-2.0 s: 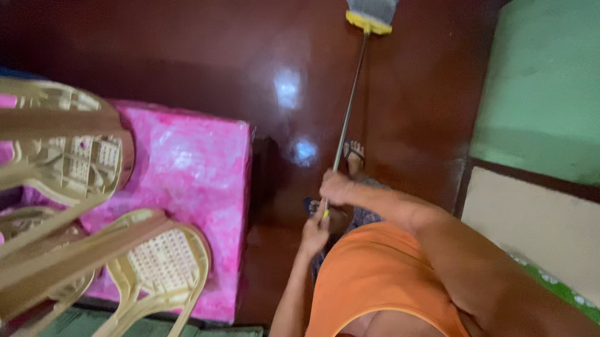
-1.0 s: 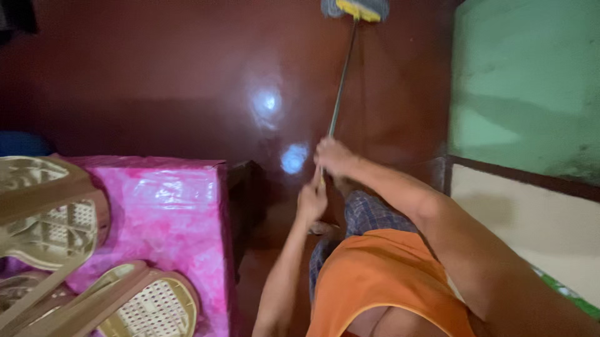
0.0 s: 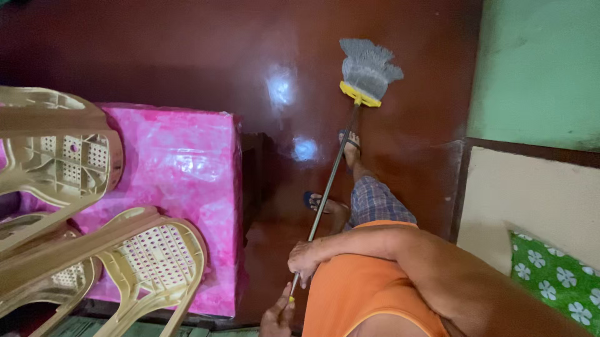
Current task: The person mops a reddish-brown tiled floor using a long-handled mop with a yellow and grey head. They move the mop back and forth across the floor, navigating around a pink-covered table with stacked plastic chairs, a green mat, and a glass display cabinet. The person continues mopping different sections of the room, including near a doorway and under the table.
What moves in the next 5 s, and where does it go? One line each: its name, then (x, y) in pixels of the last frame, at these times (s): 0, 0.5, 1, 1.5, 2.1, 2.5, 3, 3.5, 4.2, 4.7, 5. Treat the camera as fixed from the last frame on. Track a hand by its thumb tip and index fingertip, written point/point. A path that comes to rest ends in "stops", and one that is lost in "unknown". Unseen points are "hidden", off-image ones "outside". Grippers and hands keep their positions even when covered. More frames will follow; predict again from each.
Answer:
long-handled mop with yellow and grey head: (337, 161) (370, 98) (416, 23) (364, 132) (380, 116) (443, 38) (387, 48) (341, 70) outside (368, 10) (318, 83)
left hand: (290, 301)/(288, 283) (324, 204)/(322, 189) (370, 123)/(371, 106) (305, 252)/(303, 236) (311, 216)/(313, 200) (374, 127)/(375, 118) (315, 142)/(318, 129) (278, 194)/(278, 180) (388, 19)/(385, 11) (318, 124)/(316, 111) (301, 219)/(293, 205)
right hand: (307, 286)/(307, 271) (330, 192)/(332, 189) (376, 109)/(371, 105) (318, 236)/(320, 229) (321, 201)/(323, 197) (378, 115)/(378, 113) (324, 137)/(326, 138) (298, 175)/(300, 170) (391, 16)/(387, 16) (326, 122)/(330, 120) (313, 202)/(313, 196)

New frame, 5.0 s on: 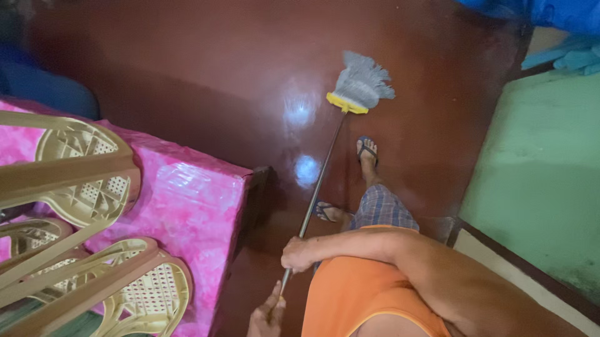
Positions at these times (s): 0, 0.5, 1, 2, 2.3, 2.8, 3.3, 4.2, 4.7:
long-handled mop with yellow and grey head: (326, 166) (356, 102) (389, 48) (356, 99) (386, 29) (392, 20) (352, 126) outside (364, 13)
left hand: (281, 298)/(277, 281) (319, 206)/(317, 190) (362, 142)/(360, 128) (331, 208)/(328, 194) (367, 128)/(363, 116) (368, 120)/(364, 107) (330, 252)/(324, 234) (370, 46)/(365, 33) (342, 126)/(338, 111)
right hand: (297, 271)/(298, 265) (321, 186)/(325, 185) (364, 125)/(364, 121) (335, 203)/(331, 197) (361, 116)/(355, 112) (369, 119)/(361, 119) (335, 233)/(335, 228) (368, 47)/(367, 50) (352, 113)/(353, 113)

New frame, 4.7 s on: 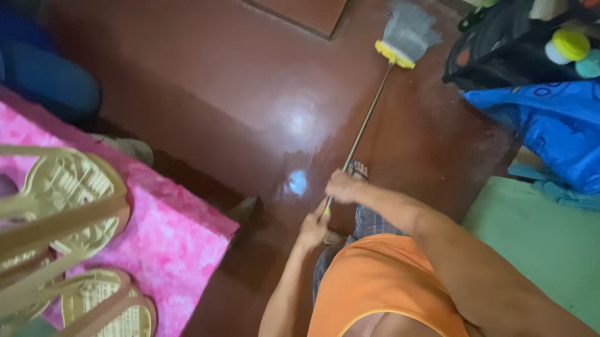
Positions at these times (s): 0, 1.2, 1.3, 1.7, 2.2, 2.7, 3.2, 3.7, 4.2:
long-handled mop with yellow and grey head: (369, 114) (362, 69) (368, 51) (369, 73) (338, 197) (374, 151) (399, 116) (357, 190) (407, 150)
left hand: (326, 216)/(326, 198) (338, 166)/(334, 154) (346, 143)/(342, 130) (344, 174)/(340, 157) (282, 324)/(282, 305) (315, 247)/(315, 231) (343, 209)/(341, 193) (277, 295)/(283, 285) (332, 225)/(337, 210)
right hand: (339, 196)/(340, 196) (340, 153)/(342, 153) (353, 136)/(351, 133) (348, 160)/(347, 158) (299, 301)/(302, 285) (325, 224)/(328, 223) (356, 191)/(356, 188) (297, 275)/(302, 261) (342, 210)/(346, 208)

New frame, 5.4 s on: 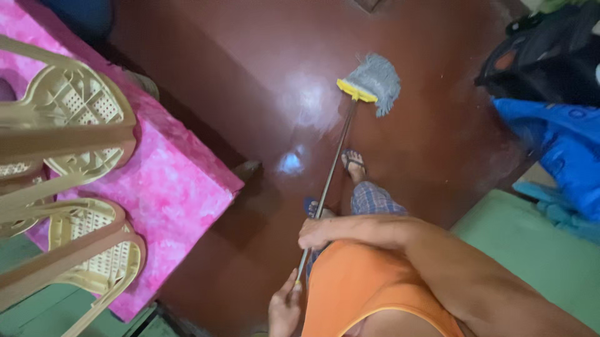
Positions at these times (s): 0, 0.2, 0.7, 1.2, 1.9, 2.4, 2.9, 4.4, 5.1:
long-handled mop with yellow and grey head: (336, 159) (352, 118) (367, 87) (328, 203) (312, 178) (322, 102) (312, 206) (314, 86) (342, 201)
left hand: (297, 285)/(294, 270) (322, 235)/(318, 219) (342, 201)/(337, 185) outside/(311, 321) (309, 309)/(302, 290) (328, 204)/(322, 190) outside/(316, 328) (342, 192)/(332, 180) outside/(414, 328)
right hand: (314, 251)/(313, 244) (332, 204)/(332, 202) (353, 167)/(348, 162) (330, 291)/(329, 285) (323, 263)/(321, 258) (337, 168)/(333, 165) (333, 290)/(334, 285) (339, 154)/(339, 152) (402, 277)/(397, 273)

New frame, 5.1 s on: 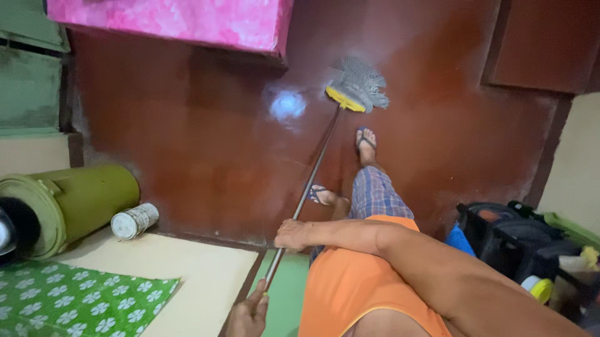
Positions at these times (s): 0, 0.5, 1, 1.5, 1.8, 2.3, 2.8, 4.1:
long-handled mop with yellow and grey head: (317, 165) (397, 42) (409, 21) (345, 168) (344, 161) (379, 32) outside (351, 89)
left hand: (262, 303)/(261, 286) (366, 163)/(360, 145) (384, 137)/(375, 121) (349, 324)/(337, 306) (351, 315)/(340, 297) (380, 150)/(370, 134) (404, 105)/(391, 89) (386, 208)/(372, 197)
right hand: (289, 252)/(288, 246) (369, 143)/(366, 130) (383, 110)/(388, 109) (353, 269)/(352, 262) (353, 263)/(351, 256) (373, 129)/(372, 125) (392, 85)/(392, 80) (373, 174)/(369, 170)

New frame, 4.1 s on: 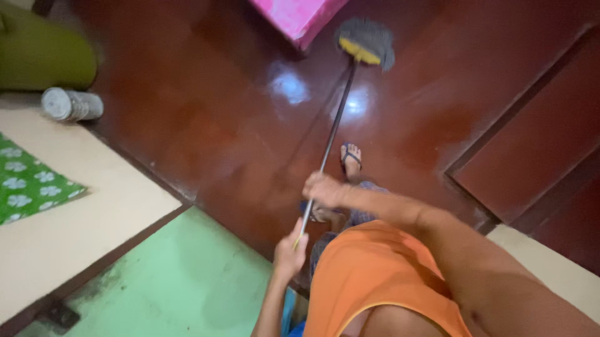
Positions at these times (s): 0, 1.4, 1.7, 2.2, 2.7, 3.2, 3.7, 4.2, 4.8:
long-handled mop with yellow and grey head: (337, 120) (325, 153) (349, 84) (361, 46) (346, 131) (365, 82) (374, 43) (365, 99) (342, 46)
left hand: (305, 237)/(300, 220) (306, 278)/(300, 261) (337, 199)/(329, 184) (346, 157)/(339, 143) (337, 265)/(328, 249) (368, 204)/(361, 187) (384, 134)/(370, 123) (409, 243)/(392, 230) (374, 129)/(361, 122)
right hand: (313, 201)/(312, 195) (314, 249)/(315, 245) (334, 177)/(337, 174) (344, 140)/(343, 133) (338, 232)/(339, 228) (363, 177)/(365, 173) (371, 111)/(370, 110) (392, 212)/(392, 210) (365, 114)/(364, 108)

